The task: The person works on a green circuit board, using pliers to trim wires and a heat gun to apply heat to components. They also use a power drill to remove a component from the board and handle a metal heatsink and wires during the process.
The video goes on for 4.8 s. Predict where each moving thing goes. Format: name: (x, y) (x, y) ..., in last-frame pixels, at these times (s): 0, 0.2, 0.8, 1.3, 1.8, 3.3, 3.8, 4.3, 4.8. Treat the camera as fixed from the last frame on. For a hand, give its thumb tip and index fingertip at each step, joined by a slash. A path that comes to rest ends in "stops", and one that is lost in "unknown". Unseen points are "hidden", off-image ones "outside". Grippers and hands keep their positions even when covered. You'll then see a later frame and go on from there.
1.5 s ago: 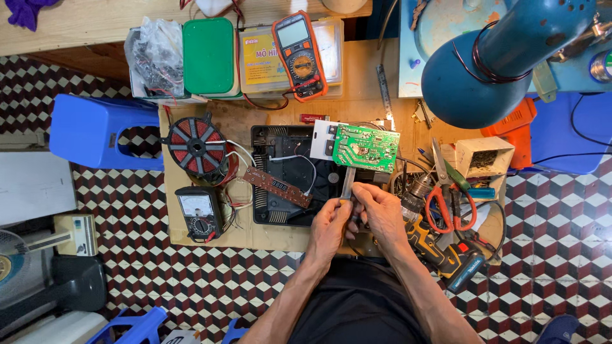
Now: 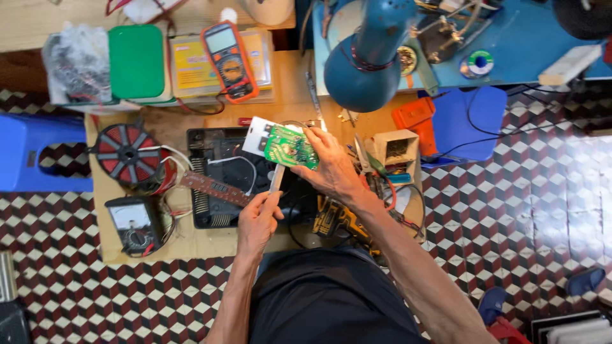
knife with orange handle: (273, 191) (274, 187) (273, 183) (277, 188) (281, 183) stops
orange soldering gun: (417, 119) (417, 119) (417, 119) (427, 113) (501, 190) (449, 169) stops
right hand: (298, 170)/(308, 128) (377, 155)/(384, 144) (419, 158)/(424, 154) (428, 128)/(450, 106) (463, 209)/(461, 186) (422, 170)/(425, 168) (419, 172)/(424, 173) stops

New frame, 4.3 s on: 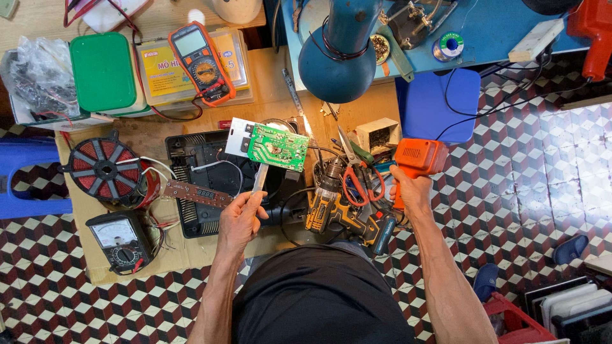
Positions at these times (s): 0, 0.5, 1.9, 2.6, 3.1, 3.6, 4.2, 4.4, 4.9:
orange soldering gun: (417, 162) (415, 162) (415, 161) (414, 180) (343, 175) (326, 166) stops
right hand: (392, 168)/(396, 169) (390, 168)/(394, 168) (389, 166)/(392, 168) (385, 188)/(391, 182) (322, 195)/(328, 197) (307, 184)/(310, 184) stops

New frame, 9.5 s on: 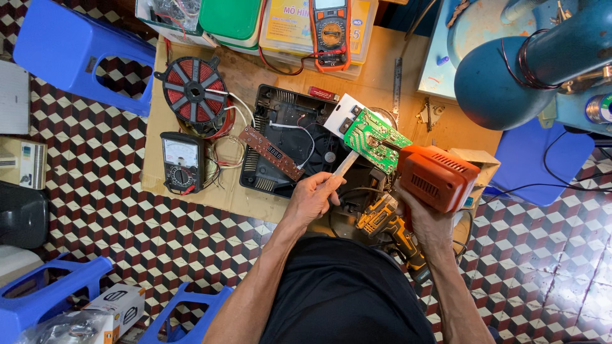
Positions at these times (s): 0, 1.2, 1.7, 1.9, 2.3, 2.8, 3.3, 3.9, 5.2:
knife with orange handle: (338, 173) (345, 175) (344, 175) (346, 175) (344, 176) (343, 176) (342, 174) (342, 178) (299, 154)
orange soldering gun: (435, 181) (460, 202) (504, 224) (488, 197) (483, 188) (476, 188) (478, 190) stops
yellow and black cordless drill: (387, 223) (387, 223) (387, 223) (387, 223) (387, 223) (387, 223) (387, 223) (390, 219) (497, 294)
left hand: (338, 179)/(344, 184) (345, 181)/(349, 184) (343, 180)/(348, 184) (343, 180)/(348, 184) (342, 182)/(347, 186) (340, 182)/(345, 186) (340, 179)/(344, 183) (341, 183)/(346, 187) (356, 166)/(356, 165)
right hand: (400, 189)/(403, 189) (420, 207)/(422, 201) (498, 236)/(533, 234) (492, 215)/(521, 203) (482, 198)/(512, 195) (466, 195)/(493, 196) (465, 210)/(496, 195) (390, 249)/(414, 220) (462, 295)/(461, 281)

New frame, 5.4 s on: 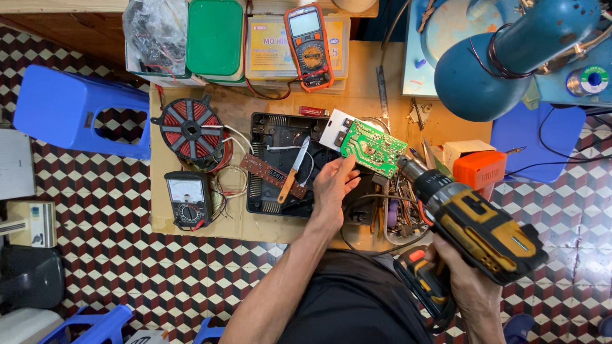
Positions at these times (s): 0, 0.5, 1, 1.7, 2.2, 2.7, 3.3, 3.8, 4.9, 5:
green circuit board with heatsink: (363, 144) (357, 139) (366, 127) stops
yellow and black cordless drill: (469, 234) (445, 192) (468, 189) (463, 181) (461, 174) (457, 172) (454, 169) stops
left hand: (350, 158)/(350, 160) (338, 140)/(333, 145) (353, 132)/(344, 129) (348, 117)/(345, 116) stops
right hand: (438, 234)/(439, 227) (422, 210)/(420, 208) (436, 210)/(435, 206) (428, 199)/(422, 194) (428, 194)/(423, 184) (425, 193)/(422, 183) (421, 189)/(417, 186) stops

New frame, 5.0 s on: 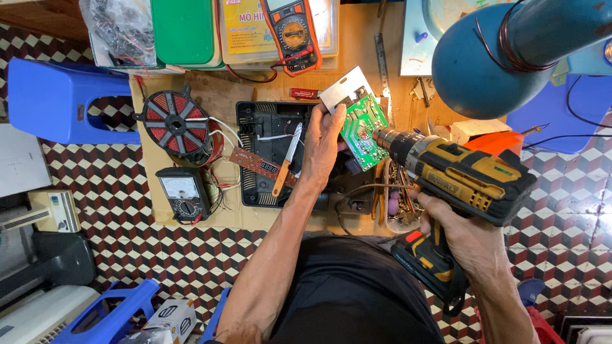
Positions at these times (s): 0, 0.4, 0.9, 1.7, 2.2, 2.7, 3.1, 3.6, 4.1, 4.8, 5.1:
green circuit board with heatsink: (357, 119) (356, 120) (356, 120) (355, 120) (355, 120) (355, 120) (355, 120) (355, 120) (355, 120) (353, 133) (366, 129)
yellow and black cordless drill: (459, 183) (459, 183) (459, 183) (458, 183) (457, 182) (457, 183) (459, 182) (453, 180) (461, 196) (422, 255) (422, 230)
left hand: (338, 110)/(341, 105) (337, 111)/(341, 106) (336, 111)/(340, 105) (336, 111)/(341, 106) (336, 112)/(341, 107) (336, 112)/(340, 105) (337, 111)/(340, 107) (336, 112)/(340, 105) (337, 110)/(340, 103) (316, 133)/(317, 142) (252, 172)/(261, 165)
right hand: (423, 198)/(420, 193) (423, 198)/(421, 193) (424, 197)/(423, 188) (424, 197)/(422, 191) (421, 198)/(419, 192) (421, 197)/(419, 192) (423, 197)/(421, 192) (421, 198)/(422, 200) (425, 208)/(423, 199) (414, 270)/(446, 233) (423, 235)/(425, 207)

